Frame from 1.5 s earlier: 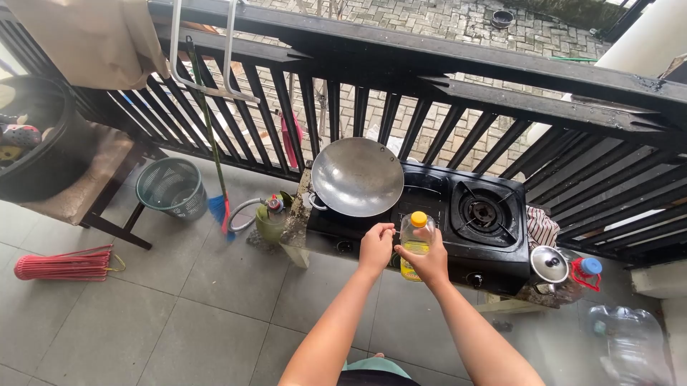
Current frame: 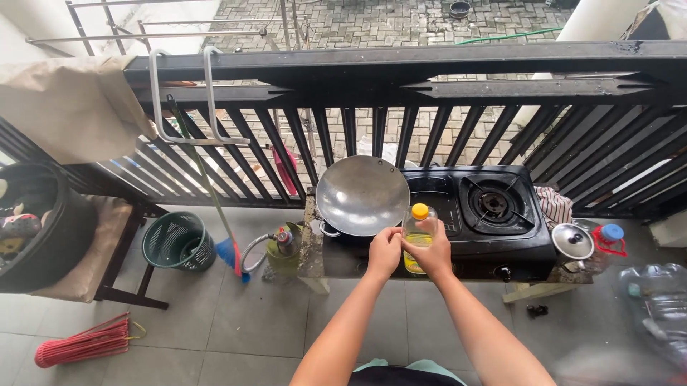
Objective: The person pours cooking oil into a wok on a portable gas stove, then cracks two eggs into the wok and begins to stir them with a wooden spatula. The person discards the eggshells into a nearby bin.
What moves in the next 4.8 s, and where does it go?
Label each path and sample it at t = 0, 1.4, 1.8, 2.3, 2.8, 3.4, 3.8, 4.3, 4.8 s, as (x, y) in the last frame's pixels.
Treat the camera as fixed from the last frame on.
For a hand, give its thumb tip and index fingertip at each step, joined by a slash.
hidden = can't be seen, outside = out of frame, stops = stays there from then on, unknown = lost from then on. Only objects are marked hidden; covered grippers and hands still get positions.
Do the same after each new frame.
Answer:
clear cooking oil bottle with yellow label: (419, 240) (424, 244) (419, 239) (419, 234) (424, 234) (417, 235) (402, 231) (394, 242) (400, 262)
yellow bottle cap: (420, 211) (427, 218) (421, 212) (419, 208) (423, 207) (414, 205) (403, 203) (394, 212) (398, 239)
left hand: (398, 235)/(403, 230) (405, 237)/(412, 232) (401, 231)/(407, 228) (399, 226)/(406, 223) (404, 225)/(411, 222) (396, 228)/(402, 222) (382, 223)/(389, 217) (376, 233)/(381, 227) (380, 253)/(384, 246)
right hand: (398, 240)/(422, 223) (404, 244)/(431, 227) (398, 239)/(424, 224) (399, 234)/(423, 219) (406, 235)/(427, 216) (399, 238)/(417, 219) (385, 234)/(405, 216) (378, 244)/(397, 225) (383, 266)/(405, 246)

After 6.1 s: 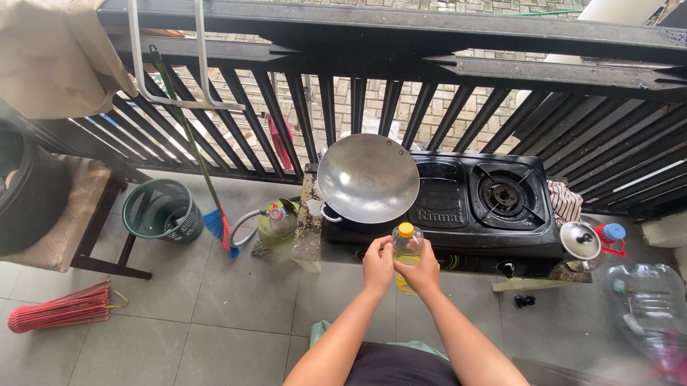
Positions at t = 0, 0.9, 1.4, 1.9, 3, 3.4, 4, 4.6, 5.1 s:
clear cooking oil bottle with yellow label: (407, 257) (405, 255) (431, 235) (444, 235) (441, 220) (432, 212) (432, 191) (419, 188) (422, 217)
yellow bottle cap: (406, 229) (404, 226) (434, 202) (449, 200) (445, 186) (436, 176) (438, 150) (431, 139) (430, 165)
left hand: (388, 245)/(390, 237) (384, 242)/(386, 235) (360, 271)/(360, 275) (367, 265)/(370, 272) (363, 263)/(365, 267) (361, 256)/(364, 260) (298, 218)/(294, 222) (356, 167)/(358, 167) (402, 201)/(406, 202)
right hand: (390, 260)/(410, 243) (388, 258)/(409, 241) (412, 237)/(436, 221) (424, 234)/(450, 219) (420, 222)/(446, 205) (411, 213)/(437, 196) (411, 192)/(437, 176) (396, 185)/(425, 173) (403, 213)/(422, 200)

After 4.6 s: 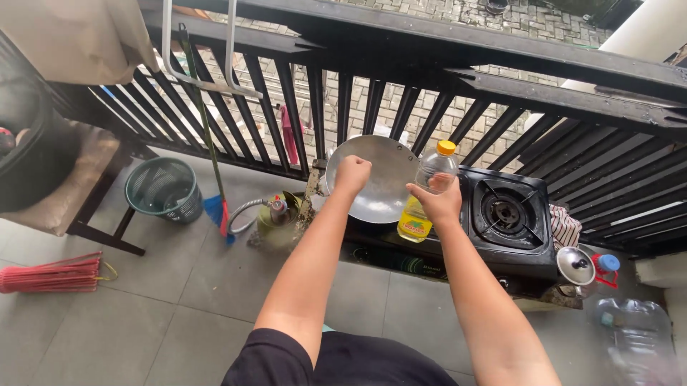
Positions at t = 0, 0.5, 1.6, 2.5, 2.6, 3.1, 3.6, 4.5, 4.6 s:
clear cooking oil bottle with yellow label: (428, 194) (427, 222) (439, 245) (450, 215) (450, 215) (454, 209) (450, 222) stops
yellow bottle cap: (445, 147) (440, 173) (451, 199) (459, 172) (460, 169) (465, 165) (460, 178) stops
left hand: (368, 167)/(370, 167) (409, 205)/(413, 207) (422, 224)/(426, 225) (471, 212)/(438, 200) (471, 210)/(439, 198) (472, 204)/(439, 190) (471, 220)/(432, 199) stops
right hand: (406, 188)/(436, 180) (409, 217)/(429, 207) (418, 239)/(441, 231) (436, 227)/(464, 208) (437, 225)/(464, 208) (445, 213)/(461, 202) (442, 224)/(456, 216) (442, 231)/(456, 219) (441, 230)/(456, 220)

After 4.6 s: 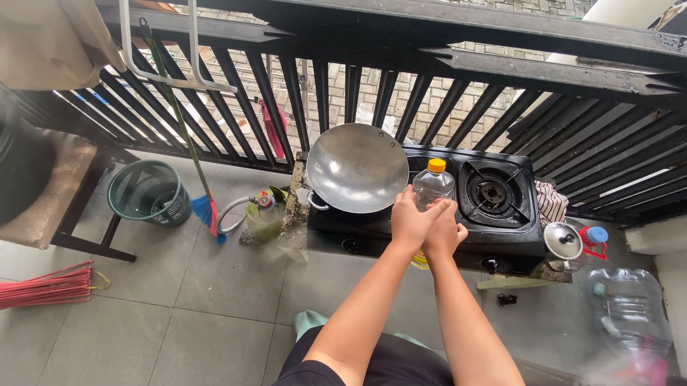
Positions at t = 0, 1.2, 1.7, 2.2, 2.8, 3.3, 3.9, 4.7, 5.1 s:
clear cooking oil bottle with yellow label: (430, 211) (427, 215) (425, 217) (423, 219) (422, 226) stops
yellow bottle cap: (436, 164) (433, 170) (430, 172) (428, 173) (427, 179) stops
left hand: (451, 206)/(410, 188) (446, 209)/(408, 193) (443, 210)/(407, 195) (443, 211)/(408, 197) (442, 216)/(409, 203) (441, 218)/(407, 204) (440, 217)/(406, 203) stops
right hand: (422, 216)/(437, 205) (417, 216)/(433, 208) (414, 219)/(431, 210) (411, 222)/(430, 212) (411, 230)/(431, 218) stops

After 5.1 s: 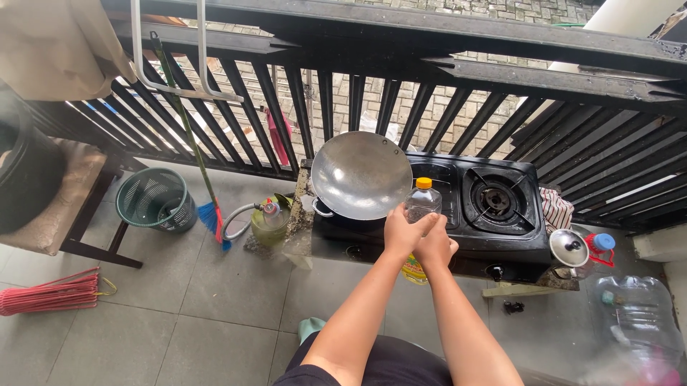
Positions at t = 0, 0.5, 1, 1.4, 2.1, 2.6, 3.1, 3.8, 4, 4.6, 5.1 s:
clear cooking oil bottle with yellow label: (421, 228) (422, 230) (422, 231) (430, 230) (438, 252) (438, 246) (443, 234) (446, 231) stops
yellow bottle cap: (424, 183) (425, 184) (425, 185) (419, 187) (424, 222) (426, 213) hidden hidden hidden (444, 194) (447, 196)
left hand: (437, 217)/(409, 207) (437, 218)/(410, 208) (439, 219)/(414, 210) (427, 192)/(417, 179) (431, 227)/(422, 217) (436, 208)/(424, 208) (435, 190)/(412, 202) (435, 206)/(431, 195) (440, 203)/(432, 197) (454, 194)/(426, 190) (446, 204)/(451, 191)
right hand: (411, 232)/(429, 222) (412, 234)/(431, 223) (413, 235)/(432, 224) (410, 235)/(431, 223) (417, 259)/(436, 243) (418, 253)/(439, 238) (421, 239)/(446, 223) (422, 238)/(448, 227) stops

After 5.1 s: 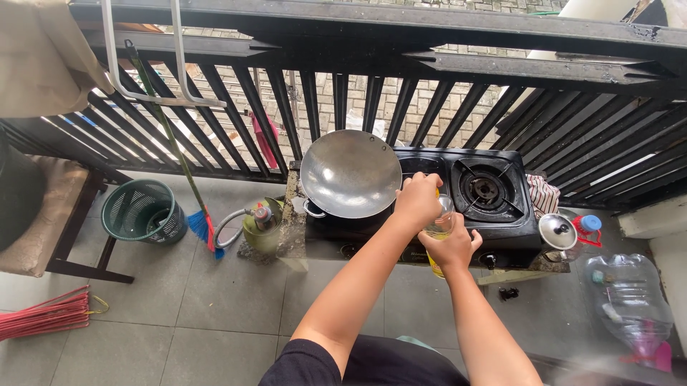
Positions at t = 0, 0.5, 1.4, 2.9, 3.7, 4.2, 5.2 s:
clear cooking oil bottle with yellow label: (441, 226) (438, 227) (430, 225) (412, 207) stops
yellow bottle cap: (436, 191) (431, 191) (412, 189) (302, 189) (300, 187) (304, 183) (299, 181)
left hand: (435, 199)/(439, 186) (430, 196)/(430, 187) (422, 187)/(408, 190) (310, 187)/(300, 193) (309, 185)/(299, 190) (313, 181)/(303, 186) (308, 178)/(299, 184)
right hand: (419, 233)/(443, 223) (419, 235)/(441, 224) (411, 233)/(434, 221) (393, 214)/(413, 200) stops

